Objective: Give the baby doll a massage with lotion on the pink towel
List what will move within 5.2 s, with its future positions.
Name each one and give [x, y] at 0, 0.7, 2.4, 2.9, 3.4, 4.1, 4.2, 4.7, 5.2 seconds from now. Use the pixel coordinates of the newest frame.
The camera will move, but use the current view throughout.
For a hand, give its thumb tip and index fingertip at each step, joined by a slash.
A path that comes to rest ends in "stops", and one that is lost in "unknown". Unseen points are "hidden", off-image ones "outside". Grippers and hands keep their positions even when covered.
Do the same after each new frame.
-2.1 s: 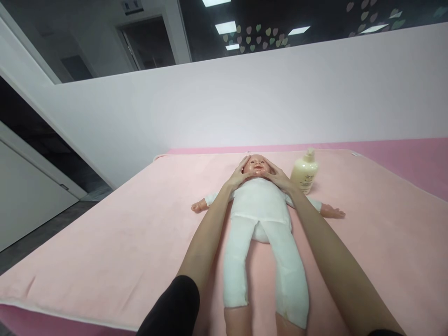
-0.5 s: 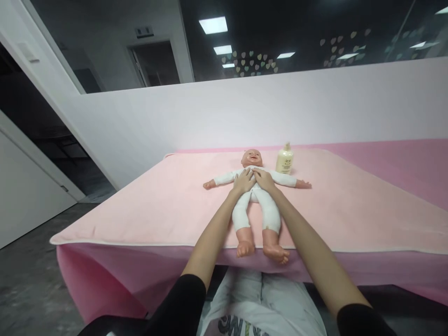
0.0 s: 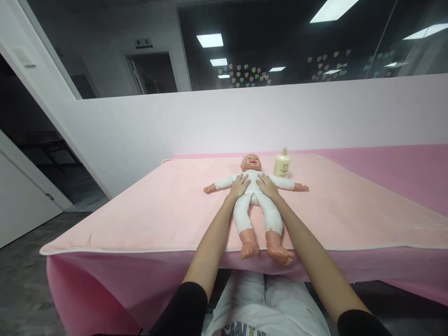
left hand: [249, 181]/[248, 176] [251, 182]/[250, 177] [231, 182]/[235, 180] [226, 178]/[227, 177] [202, 178]/[201, 174] [249, 180]/[248, 177] [244, 181]/[245, 177] [253, 189]/[263, 183] [254, 180]/[253, 174]
right hand: [256, 181]/[256, 176] [257, 182]/[256, 177] [292, 179]/[286, 178] unknown

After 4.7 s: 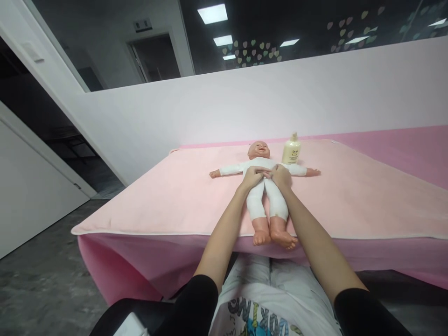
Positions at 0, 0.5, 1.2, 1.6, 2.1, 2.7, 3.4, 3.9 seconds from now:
left hand: [260, 177]/[270, 171] [260, 168]/[260, 162] [262, 169]/[265, 165] [254, 169]/[256, 165] [260, 169]/[265, 165] [258, 163]/[251, 159] [249, 167]/[233, 163] [243, 164]/[225, 163]
right hand: [274, 167]/[272, 165] [268, 169]/[260, 170] [271, 167]/[264, 168] [260, 168]/[260, 164] [266, 170]/[260, 172] [260, 164]/[262, 159] [272, 163]/[287, 163] unknown

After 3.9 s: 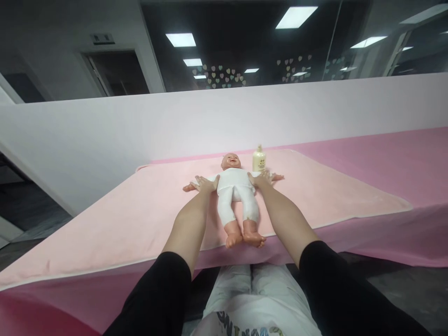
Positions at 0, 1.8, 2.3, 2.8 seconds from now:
left hand: [218, 176]/[200, 177] [190, 179]/[176, 186] [174, 184]/[180, 181] [219, 180]/[212, 169]

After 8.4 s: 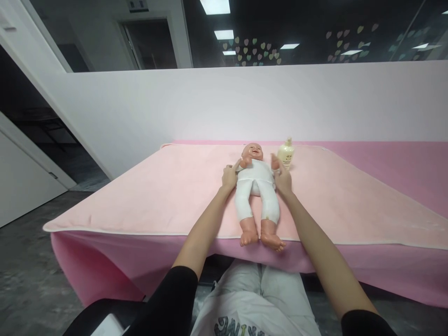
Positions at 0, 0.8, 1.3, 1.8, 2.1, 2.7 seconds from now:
left hand: [237, 170]/[237, 159] [233, 169]/[227, 159] [230, 168]/[223, 160] [236, 171]/[236, 160] [236, 171]/[237, 160] [228, 166]/[220, 160]
right hand: [276, 172]/[277, 160] [280, 170]/[285, 159] [279, 170]/[285, 163] [277, 172]/[279, 163] [273, 173]/[273, 164] [288, 172]/[292, 168]

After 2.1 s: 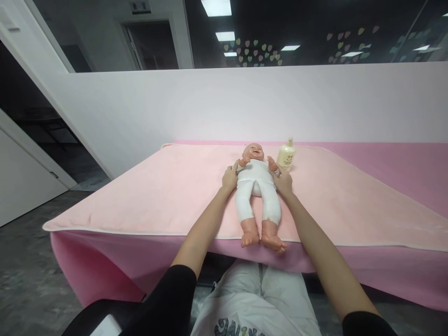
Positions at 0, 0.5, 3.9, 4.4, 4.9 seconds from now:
left hand: [237, 171]/[238, 160] [228, 166]/[221, 160] [235, 170]/[231, 163] [235, 170]/[235, 162] [222, 163]/[221, 163]
right hand: [274, 173]/[274, 164] [288, 172]/[293, 169] [277, 172]/[280, 164] [280, 174]/[280, 165] [282, 173]/[285, 166]

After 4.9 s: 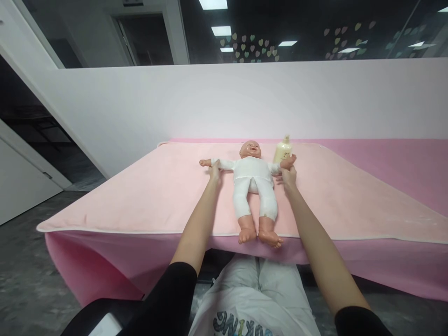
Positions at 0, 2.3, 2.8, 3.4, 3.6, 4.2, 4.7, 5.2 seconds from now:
left hand: [219, 161]/[218, 161] [235, 161]/[235, 160] [233, 160]/[234, 165] [232, 162]/[234, 161] [232, 161]/[226, 157] [234, 164]/[235, 159] [233, 168]/[232, 166] [234, 165]/[238, 161]
right hand: [278, 170]/[282, 164] [266, 163]/[269, 161] [266, 164]/[269, 164] [271, 167]/[272, 165] [274, 168]/[277, 161] [272, 168]/[271, 165] [274, 170]/[276, 172] [274, 170]/[272, 167]

